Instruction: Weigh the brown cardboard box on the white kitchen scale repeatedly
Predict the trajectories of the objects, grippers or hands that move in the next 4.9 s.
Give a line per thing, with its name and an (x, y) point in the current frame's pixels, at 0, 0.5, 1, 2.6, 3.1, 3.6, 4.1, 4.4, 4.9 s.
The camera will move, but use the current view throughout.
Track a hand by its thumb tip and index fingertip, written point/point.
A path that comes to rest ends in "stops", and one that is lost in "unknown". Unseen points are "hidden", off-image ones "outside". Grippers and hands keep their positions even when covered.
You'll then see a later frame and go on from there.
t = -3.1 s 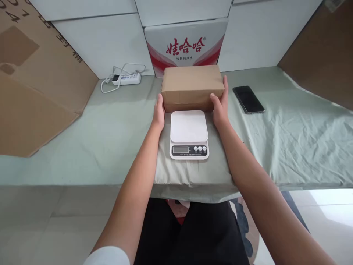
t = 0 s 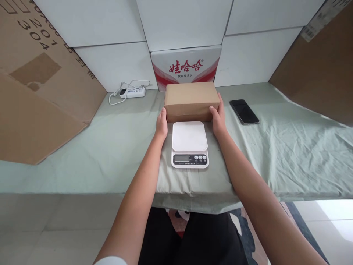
brown cardboard box: (191, 102) (191, 102) (191, 103) (192, 107) (193, 117) (194, 120) stops
left hand: (163, 105)/(171, 106) (162, 106)/(171, 106) (162, 106)/(170, 106) (154, 121)/(163, 114) (154, 131)/(163, 122) (153, 134)/(164, 125) stops
right hand: (209, 106)/(214, 94) (209, 106)/(213, 93) (208, 106)/(213, 94) (218, 117)/(221, 98) (220, 127)/(221, 109) (223, 129)/(224, 110) stops

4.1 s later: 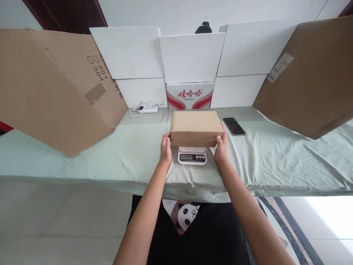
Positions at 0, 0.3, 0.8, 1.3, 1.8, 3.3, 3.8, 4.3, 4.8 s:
brown cardboard box: (196, 129) (197, 129) (197, 128) (196, 129) (196, 128) (192, 119) (193, 112) (196, 127) (196, 130)
left hand: (167, 136)/(173, 133) (167, 136)/(173, 132) (166, 135)/(173, 133) (167, 135)/(173, 133) (167, 134)/(172, 134) (166, 117)/(173, 120) (169, 118)/(175, 119) (168, 135)/(175, 133) (168, 136)/(175, 134)
right hand: (217, 135)/(217, 123) (217, 135)/(217, 123) (218, 135)/(217, 124) (218, 136)/(219, 123) (216, 135)/(217, 123) (207, 121)/(211, 112) (208, 121)/(214, 108) (215, 136)/(220, 122) (216, 137)/(219, 124)

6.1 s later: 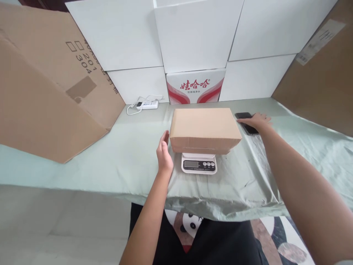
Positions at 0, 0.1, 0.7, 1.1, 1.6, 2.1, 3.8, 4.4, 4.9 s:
brown cardboard box: (204, 131) (204, 131) (204, 131) (204, 131) (204, 131) (203, 131) (200, 116) (204, 130) (204, 131)
left hand: (162, 140)/(168, 131) (162, 140)/(168, 131) (161, 139)/(168, 131) (162, 139)/(169, 131) (162, 139)/(169, 132) (165, 140)/(176, 133) (172, 117)/(181, 118) (167, 149)/(175, 136) (169, 148)/(175, 136)
right hand: (236, 120)/(252, 116) (236, 120)/(251, 117) (237, 121)/(249, 118) (237, 120)/(250, 117) (237, 120)/(251, 117) (240, 143)/(230, 131) (217, 122)/(223, 109) (229, 149)/(237, 128) (232, 147)/(236, 126)

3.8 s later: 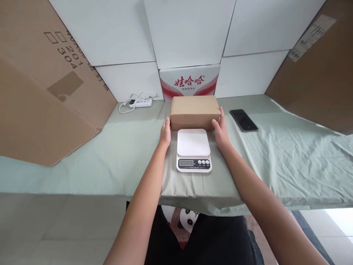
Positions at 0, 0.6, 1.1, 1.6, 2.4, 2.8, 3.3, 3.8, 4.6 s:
brown cardboard box: (195, 113) (198, 128) (199, 129) (192, 110) (194, 113) (194, 114) (196, 108) (200, 130) (197, 107)
left hand: (166, 114)/(176, 116) (161, 148)/(169, 135) (162, 148)/(170, 134) (164, 113)/(171, 113) (164, 116)/(170, 115) (166, 118)/(172, 117) (166, 124)/(174, 120) (165, 148)/(173, 135) (165, 115)/(172, 112)
right hand: (212, 119)/(218, 106) (223, 146)/(231, 125) (226, 144)/(231, 124) (216, 112)/(218, 97) (217, 117)/(219, 105) (215, 116)/(217, 106) (220, 124)/(226, 105) (227, 144)/(232, 125) (222, 113)/(225, 98)

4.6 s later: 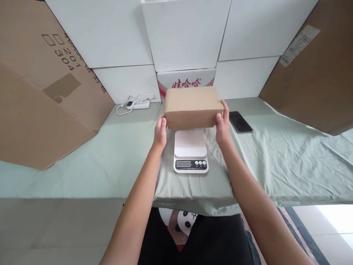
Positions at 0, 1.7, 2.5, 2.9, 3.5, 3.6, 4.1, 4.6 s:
brown cardboard box: (193, 108) (192, 116) (196, 126) (196, 129) (194, 105) (193, 108) (191, 115) (191, 115)
right hand: (218, 115)/(220, 100) (213, 118)/(215, 108) (223, 142)/(227, 121) (225, 142)/(227, 123) (220, 112)/(220, 95) (217, 112)/(217, 97) (211, 118)/(213, 107) (214, 118)/(217, 107)

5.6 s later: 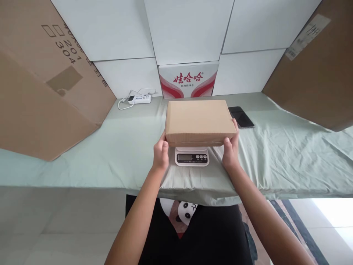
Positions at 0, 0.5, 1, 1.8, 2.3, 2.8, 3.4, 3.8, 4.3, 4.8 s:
brown cardboard box: (200, 124) (199, 124) (199, 102) (193, 111) (193, 111) (193, 111) (193, 111) (192, 110) (200, 120) (197, 124)
left hand: (164, 141)/(173, 130) (163, 139)/(170, 127) (162, 119)/(169, 112) (167, 115)/(171, 116) (159, 114)/(165, 114) (159, 114)/(166, 114) (165, 115)/(172, 117) (167, 113)/(171, 113) (163, 139)/(169, 128) (163, 141)/(170, 130)
right hand: (224, 139)/(229, 120) (227, 139)/(232, 119) (226, 116)/(231, 95) (210, 114)/(214, 104) (220, 118)/(228, 103) (214, 116)/(219, 103) (211, 115)/(215, 103) (210, 112)/(215, 101) (222, 135)/(232, 114) (222, 136)/(228, 117)

